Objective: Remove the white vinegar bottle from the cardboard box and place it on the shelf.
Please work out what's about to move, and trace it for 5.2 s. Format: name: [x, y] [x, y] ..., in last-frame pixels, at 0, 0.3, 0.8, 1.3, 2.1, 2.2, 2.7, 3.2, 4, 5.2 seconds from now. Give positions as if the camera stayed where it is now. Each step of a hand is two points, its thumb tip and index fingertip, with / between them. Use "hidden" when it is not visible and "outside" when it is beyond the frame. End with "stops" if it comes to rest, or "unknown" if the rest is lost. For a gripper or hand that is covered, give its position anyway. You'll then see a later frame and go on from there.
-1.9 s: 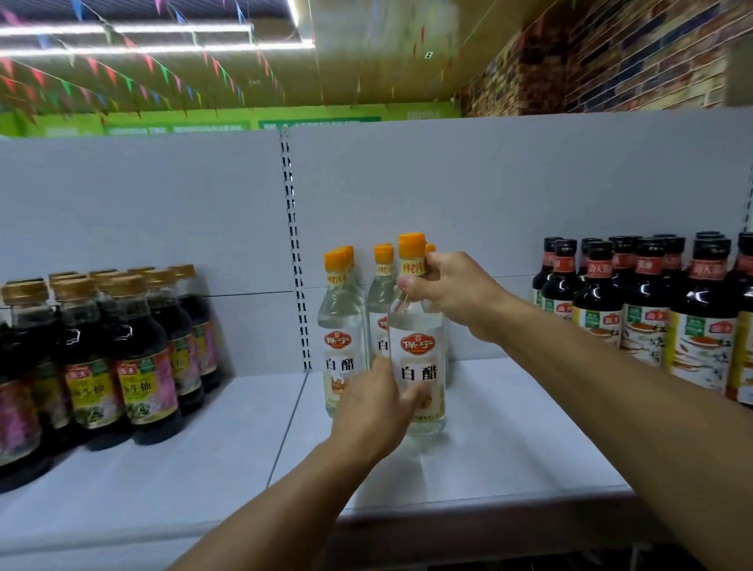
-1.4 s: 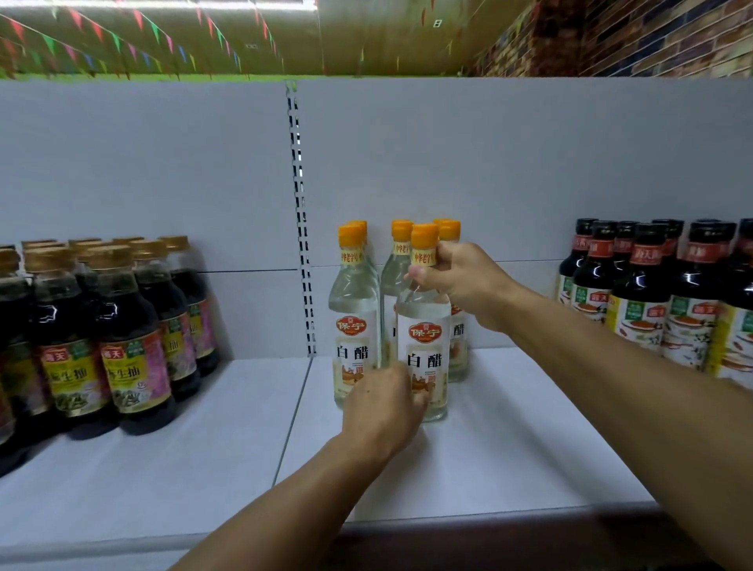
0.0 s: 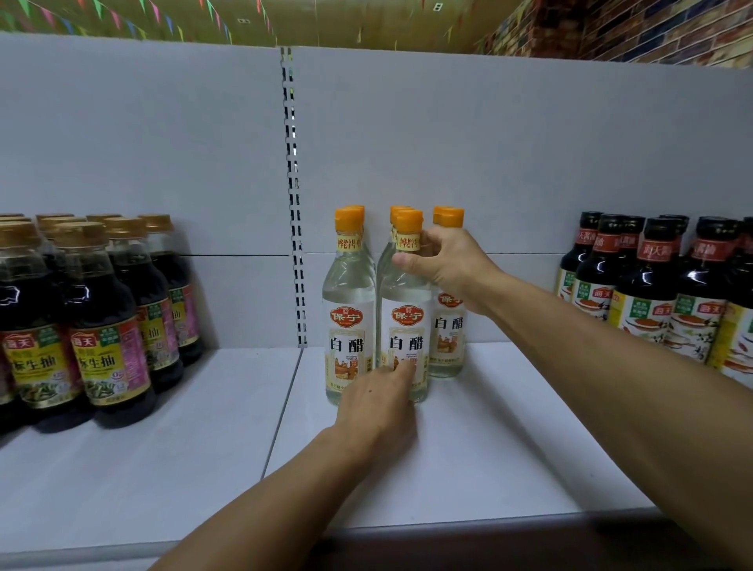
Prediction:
left hand: [404, 394]/[410, 374] [406, 392]/[409, 376] [448, 395]/[439, 397] [553, 449]/[530, 434] outside outside outside outside outside outside
right hand: [393, 257]/[396, 248] [397, 253]/[403, 238] [442, 284]/[451, 255] [544, 360]/[525, 345] outside outside outside outside outside outside

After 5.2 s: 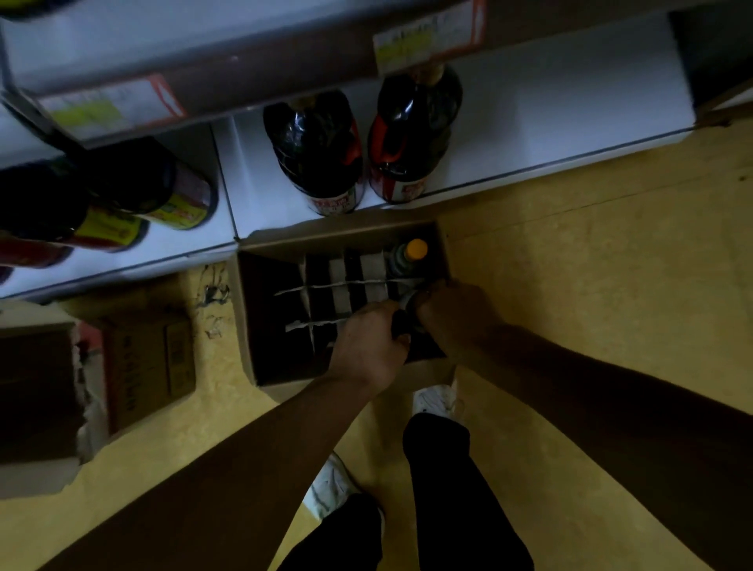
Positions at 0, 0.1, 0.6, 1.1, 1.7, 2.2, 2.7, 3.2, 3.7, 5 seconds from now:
white vinegar bottle with orange cap: [412, 308] [412, 309] [455, 261] hidden hidden hidden hidden hidden hidden hidden
left hand: [405, 329]/[403, 309] [407, 336]/[403, 306] [477, 327]/[453, 216] unknown
right hand: [427, 307]/[422, 298] [437, 302]/[426, 295] [505, 230]/[455, 197] unknown

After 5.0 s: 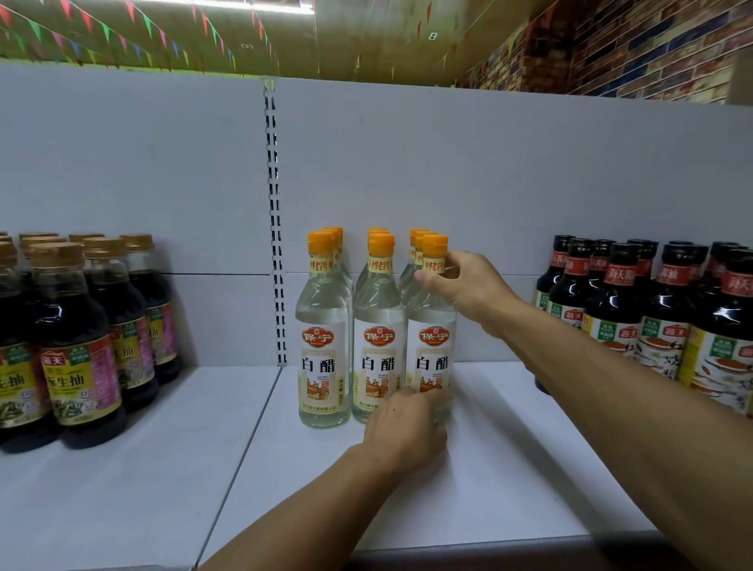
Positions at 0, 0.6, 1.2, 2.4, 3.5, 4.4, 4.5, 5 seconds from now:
left hand: [438, 424]/[445, 387] [437, 421]/[440, 405] [501, 444]/[493, 438] outside outside outside outside outside
right hand: [414, 268]/[419, 266] [436, 303]/[456, 266] [495, 368]/[490, 333] outside outside outside outside outside

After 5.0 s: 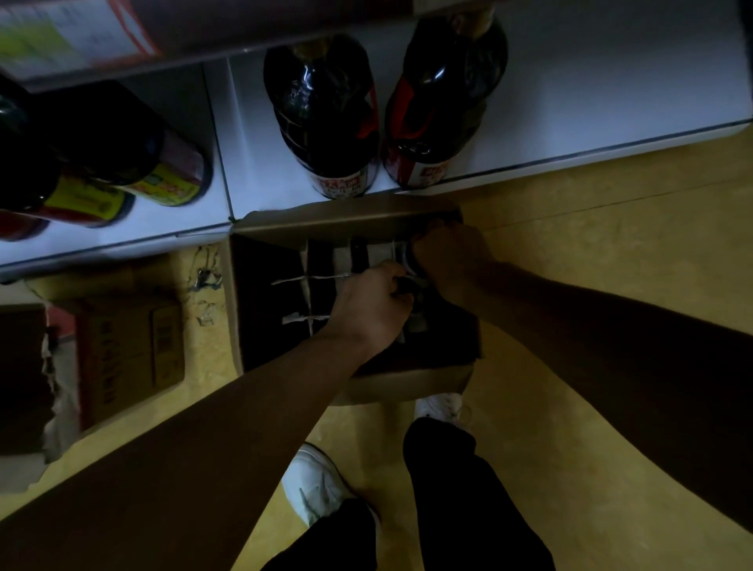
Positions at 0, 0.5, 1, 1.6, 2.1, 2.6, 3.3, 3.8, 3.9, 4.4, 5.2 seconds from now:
white vinegar bottle with orange cap: [409, 258] [436, 252] hidden hidden hidden hidden hidden hidden hidden hidden hidden
left hand: [408, 294]/[407, 273] [445, 298]/[435, 222] unknown
right hand: [425, 237]/[426, 224] [486, 211]/[479, 211] unknown

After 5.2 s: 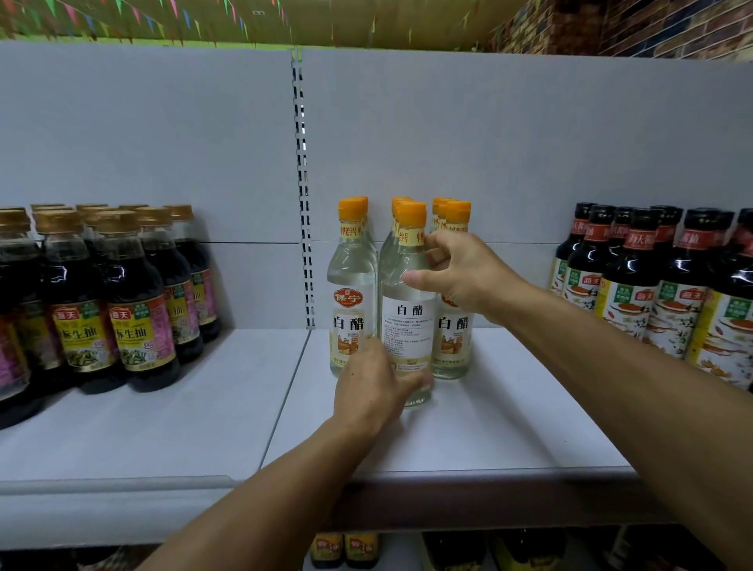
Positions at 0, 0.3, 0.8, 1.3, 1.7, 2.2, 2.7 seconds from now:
left hand: [432, 371]/[395, 347] [434, 372]/[399, 345] [454, 372]/[413, 330] [433, 366]/[406, 339] [420, 358]/[406, 337] [417, 359]/[405, 336] [415, 349]/[406, 331]
right hand: [399, 276]/[404, 252] [397, 276]/[407, 237] [400, 255]/[403, 251] [392, 265]/[414, 239] [381, 259]/[414, 236] [383, 255]/[411, 237] [404, 244]/[428, 228]

